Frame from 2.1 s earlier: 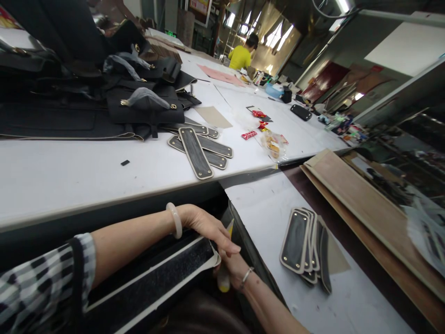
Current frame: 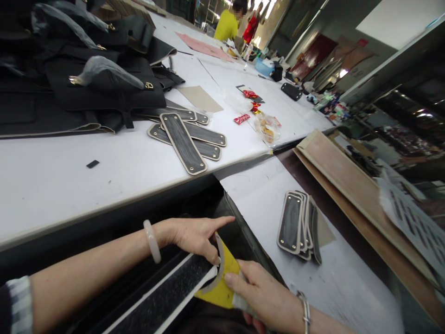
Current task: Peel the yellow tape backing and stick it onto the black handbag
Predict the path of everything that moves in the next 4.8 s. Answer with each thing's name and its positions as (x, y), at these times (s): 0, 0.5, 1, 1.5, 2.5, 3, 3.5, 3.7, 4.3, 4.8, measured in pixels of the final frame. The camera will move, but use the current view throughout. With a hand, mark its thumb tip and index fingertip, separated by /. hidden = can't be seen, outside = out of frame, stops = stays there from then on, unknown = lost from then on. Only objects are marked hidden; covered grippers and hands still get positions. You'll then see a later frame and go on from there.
black handbag: (165, 299) (173, 293) (154, 320) outside (140, 332) (146, 333) outside outside (160, 319) (161, 320)
yellow scraper with curved notch: (224, 282) (225, 282) (206, 260) outside (232, 254) (217, 235) (205, 221) (236, 231) (218, 233) (218, 237)
right hand: (224, 274)/(224, 287) (222, 276)/(222, 288) (203, 277)/(210, 294) (211, 323)/outside (220, 250)/(209, 237) unknown

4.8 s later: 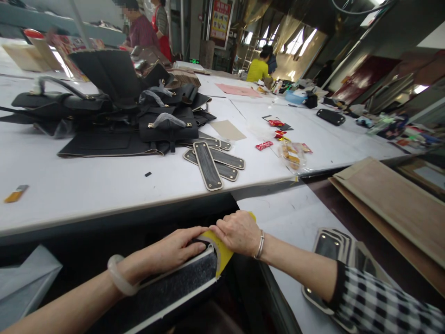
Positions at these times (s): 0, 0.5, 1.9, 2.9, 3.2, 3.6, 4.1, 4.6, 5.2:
black handbag: (167, 293) (169, 294) (170, 291) outside (130, 328) (146, 307) (130, 317) (131, 316) (131, 313)
yellow scraper with curved notch: (222, 249) (223, 252) (222, 227) (191, 253) (180, 262) (106, 289) (94, 297) (99, 292) (108, 290)
left hand: (207, 245)/(215, 238) (207, 246)/(214, 243) (77, 277)/(115, 269) outside/(90, 333) (62, 329)/(93, 329) (63, 327)/(70, 294) outside/(67, 300) (65, 330)/(75, 300) (72, 332)/(75, 299)
right hand: (211, 227)/(223, 233) (211, 229)/(223, 234) (205, 238)/(205, 237) unknown

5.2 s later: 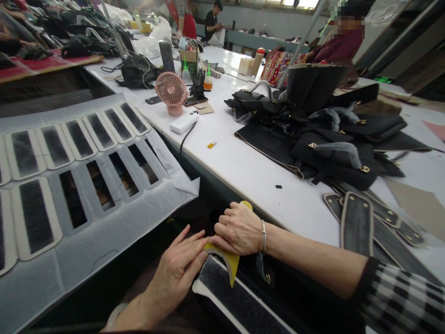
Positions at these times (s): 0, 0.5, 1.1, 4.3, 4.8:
black handbag: (240, 304) (255, 316) (253, 315) hidden (266, 326)
yellow scraper with curved notch: (228, 256) (229, 266) (246, 246) (198, 318) (201, 320)
left hand: (205, 257)/(215, 239) (206, 260)/(218, 244) (211, 248)/(221, 245) unknown
right hand: (208, 240)/(224, 235) (214, 243)/(228, 244) (245, 233)/(243, 254) (201, 297)/(172, 299) (203, 301)/(172, 306)

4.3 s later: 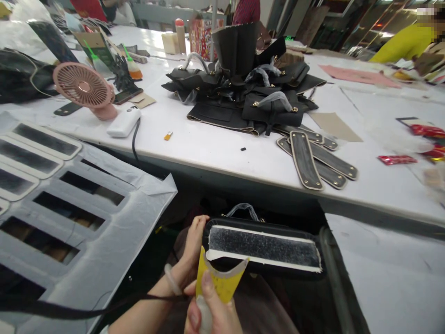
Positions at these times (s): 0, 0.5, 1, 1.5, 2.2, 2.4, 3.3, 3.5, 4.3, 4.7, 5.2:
black handbag: hidden (268, 253) (271, 253) (277, 251) (280, 252) (280, 253) (274, 256) (275, 259) (275, 254) (263, 256) (255, 250)
yellow scraper with curved notch: (217, 286) (220, 285) (223, 281) (229, 278) (230, 277) (231, 276) (253, 274) (252, 276) (253, 271) (356, 301) (328, 239)
right hand: (212, 268)/(189, 290) (215, 270)/(190, 295) (218, 270)/(192, 299) (223, 268)/(199, 305) (232, 269)/(210, 309) (232, 265)/(213, 311) (253, 271)/(233, 306) (255, 272)/(232, 301) (247, 267)/(234, 300) (335, 287)/(301, 282) (310, 234)/(300, 232)

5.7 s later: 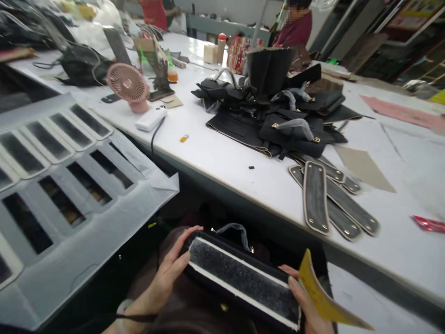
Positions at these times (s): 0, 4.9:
black handbag: (242, 281) (242, 266)
yellow scraper with curved notch: (320, 299) (288, 185)
left hand: (189, 246)/(196, 227) (191, 271)/(186, 272)
right hand: (292, 273)/(285, 269) outside/(301, 322)

